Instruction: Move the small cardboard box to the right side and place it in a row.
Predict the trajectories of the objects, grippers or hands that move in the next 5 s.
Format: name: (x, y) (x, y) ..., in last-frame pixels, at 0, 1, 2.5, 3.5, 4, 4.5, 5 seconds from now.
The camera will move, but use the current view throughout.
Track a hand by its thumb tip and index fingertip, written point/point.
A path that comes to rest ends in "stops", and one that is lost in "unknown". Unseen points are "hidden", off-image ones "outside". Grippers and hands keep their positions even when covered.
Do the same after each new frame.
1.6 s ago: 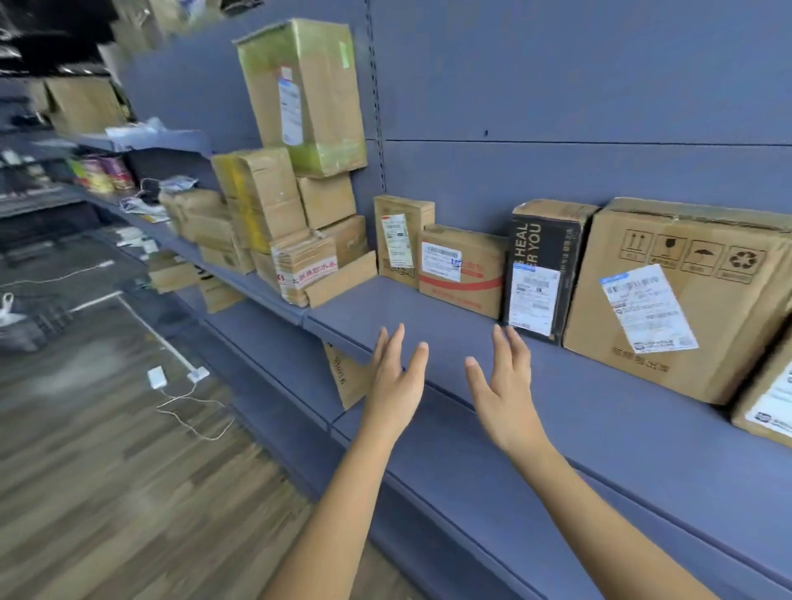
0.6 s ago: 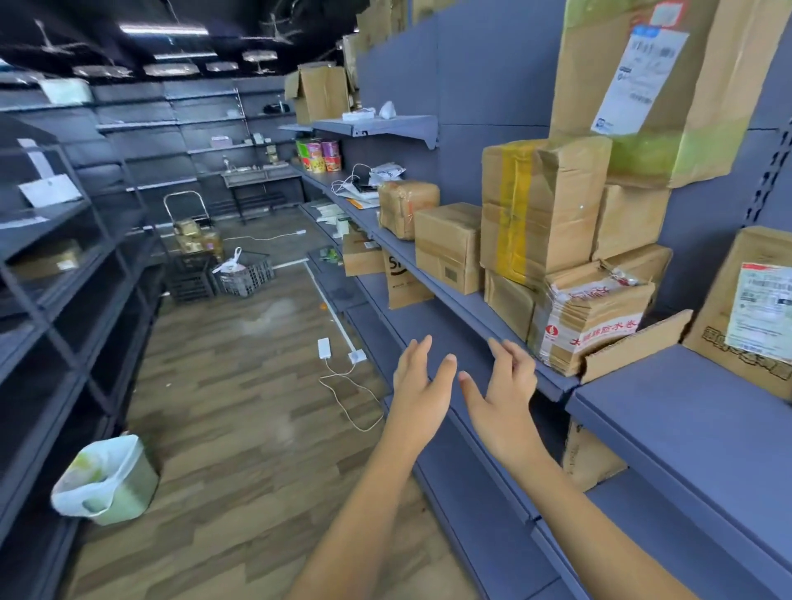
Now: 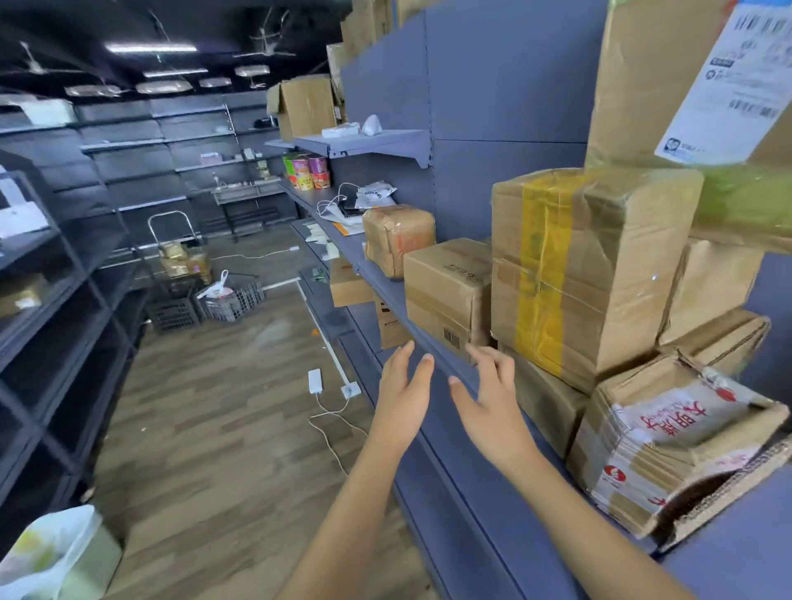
small cardboard box with red-lettered white tape: (668, 439) (668, 439) (688, 432) (683, 442) (492, 373) (484, 328) (528, 365)
left hand: (429, 349)/(414, 334) (436, 323)/(451, 323) (491, 353)/(506, 361) (430, 318)/(461, 333) (396, 290)/(443, 291) (386, 261)/(425, 259) (418, 289)/(435, 289)
right hand: (451, 374)/(464, 340) (436, 347)/(457, 339) (526, 388)/(545, 372) (471, 380)/(566, 398) (406, 283)/(511, 291) (398, 329)/(464, 324) (369, 342)/(479, 354)

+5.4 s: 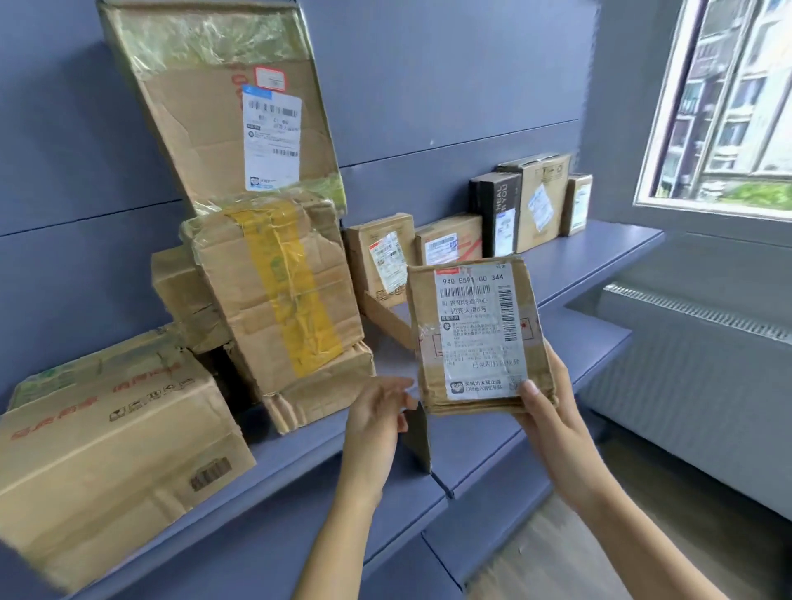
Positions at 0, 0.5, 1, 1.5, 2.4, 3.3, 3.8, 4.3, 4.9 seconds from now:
small cardboard box with red-lettered white tape: (478, 334) (689, 284) outside (774, 208) (731, 179) (678, 179) (634, 187) (581, 213) (520, 267)
left hand: (402, 386)/(417, 388) (578, 328)/(594, 325) (720, 290)/(736, 286) (687, 229)/(700, 228) (680, 199)/(691, 196) (633, 212)/(644, 205) (580, 230)/(592, 222) (528, 261)/(541, 252) (493, 298)/(497, 290)
right hand: (521, 387)/(525, 333) (752, 331)/(723, 294) outside outside (762, 188)/(747, 186) (701, 189)/(676, 187) (657, 200)/(625, 200) (602, 230)/(571, 228) (518, 296)/(506, 270)

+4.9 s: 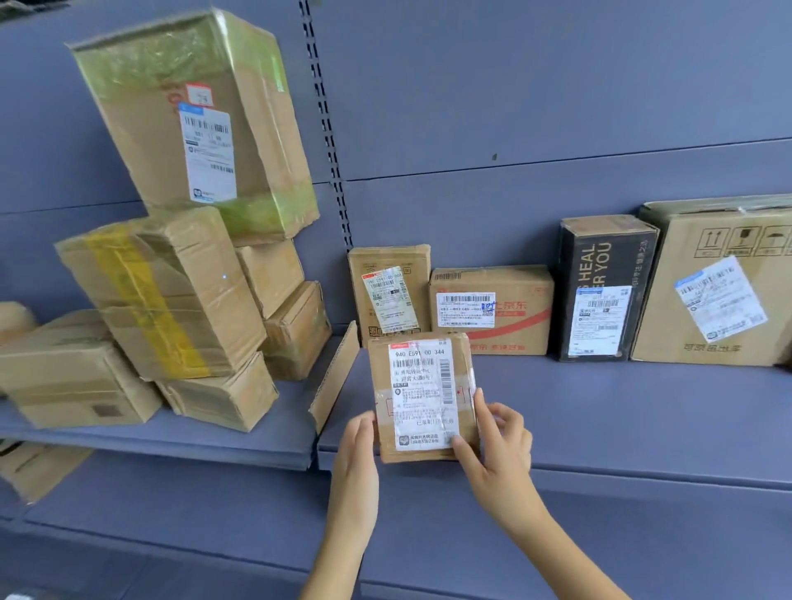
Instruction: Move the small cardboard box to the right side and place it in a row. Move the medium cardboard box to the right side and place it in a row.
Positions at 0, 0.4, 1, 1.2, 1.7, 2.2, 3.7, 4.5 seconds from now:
small cardboard box with red-lettered white tape: (423, 396) (393, 402) (383, 352) (386, 341) (387, 331) (386, 331) (380, 336) (380, 336)
left hand: (368, 414)/(394, 407) (348, 427)/(373, 419) (351, 375)/(373, 372) (354, 354)/(371, 350) (361, 338)/(378, 336) (368, 350)/(381, 345) (88, 448)/(103, 430) outside
right hand: (450, 432)/(475, 384) (436, 448)/(438, 411) (423, 420)/(418, 361) (423, 403)/(419, 353) (416, 388)/(417, 343) (413, 386)/(415, 341) (140, 445)/(133, 431) outside

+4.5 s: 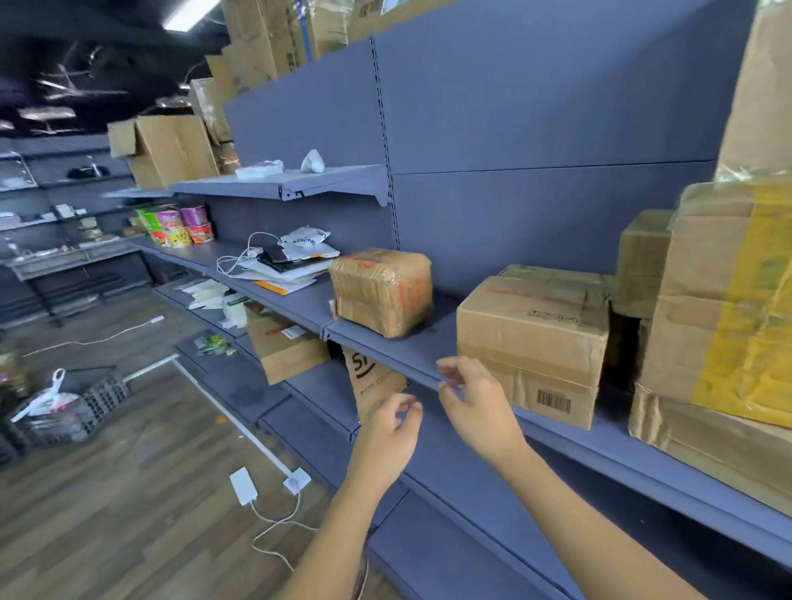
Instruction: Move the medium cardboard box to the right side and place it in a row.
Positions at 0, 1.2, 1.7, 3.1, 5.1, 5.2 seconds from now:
medium cardboard box with yellow tape: (724, 303) (724, 303) (746, 299) (762, 171) (746, 391) outside
left hand: (418, 401)/(425, 397) (604, 215)/(617, 209) (684, 270)/(675, 191) (583, 147)/(606, 143) (597, 259)/(728, 226) (636, 286)/(759, 243)
right hand: (442, 382)/(434, 361) (595, 250)/(588, 236) outside (699, 220)/(694, 213) unknown

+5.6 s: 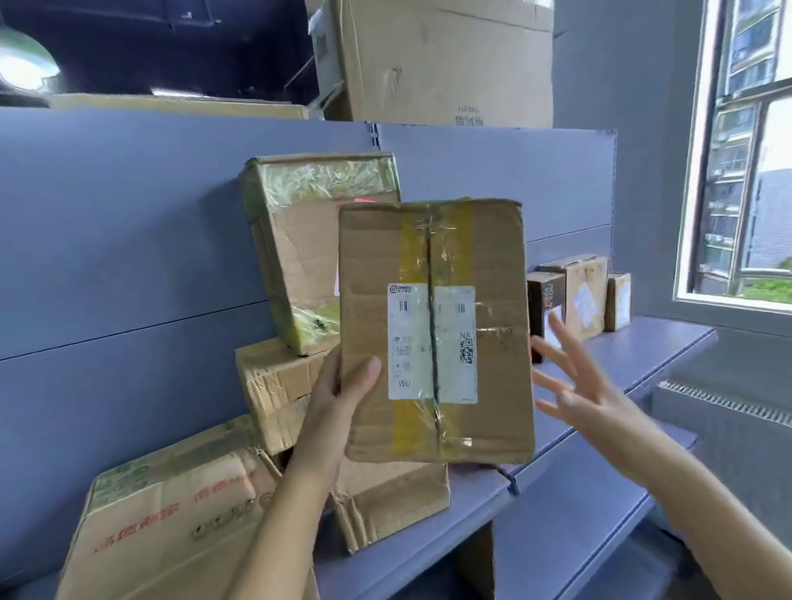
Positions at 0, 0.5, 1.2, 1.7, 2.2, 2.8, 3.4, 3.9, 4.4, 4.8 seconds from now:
medium cardboard box with yellow tape: (434, 332) (637, 374) (600, 356) (559, 379) (553, 376) (547, 362) (515, 349) (501, 346) (489, 350) (488, 351)
left hand: (381, 363)/(372, 337) (509, 373)/(523, 361) (543, 356)/(556, 346) unknown
right hand: (559, 396)/(543, 313) (760, 443)/(718, 372) (657, 364)/(645, 342) (729, 312)/(699, 308) (609, 370)/(614, 341) (614, 370)/(601, 349) (578, 375)/(561, 349) (562, 368)/(551, 337) (551, 374)/(542, 340) (558, 378)/(544, 340)

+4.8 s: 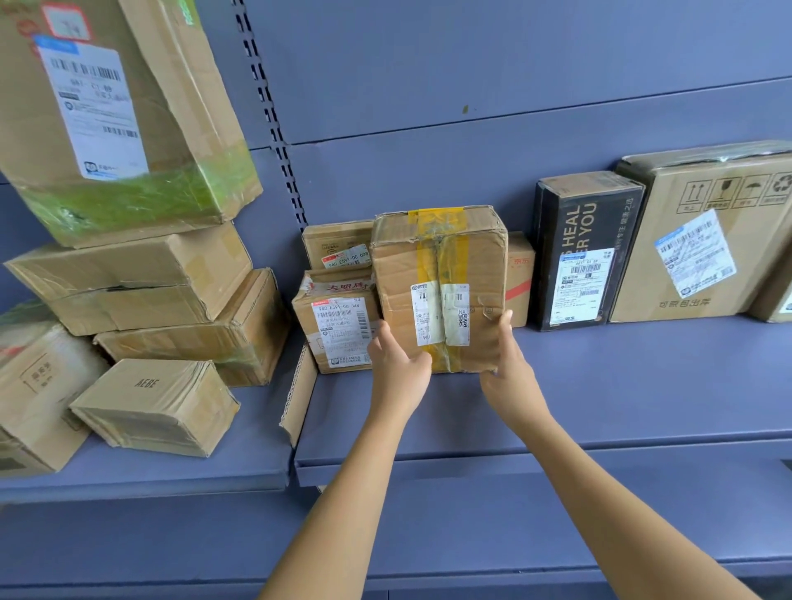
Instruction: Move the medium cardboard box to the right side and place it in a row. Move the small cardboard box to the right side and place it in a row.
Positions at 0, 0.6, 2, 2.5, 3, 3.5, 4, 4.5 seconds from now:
left hand: (420, 352)/(385, 318) (392, 366)/(360, 330) outside outside outside outside outside/(16, 381) (80, 363)/(122, 361)
right hand: (496, 370)/(508, 305) (477, 378)/(497, 328) outside outside outside outside (33, 425)/(65, 385) (186, 389)/(228, 399)

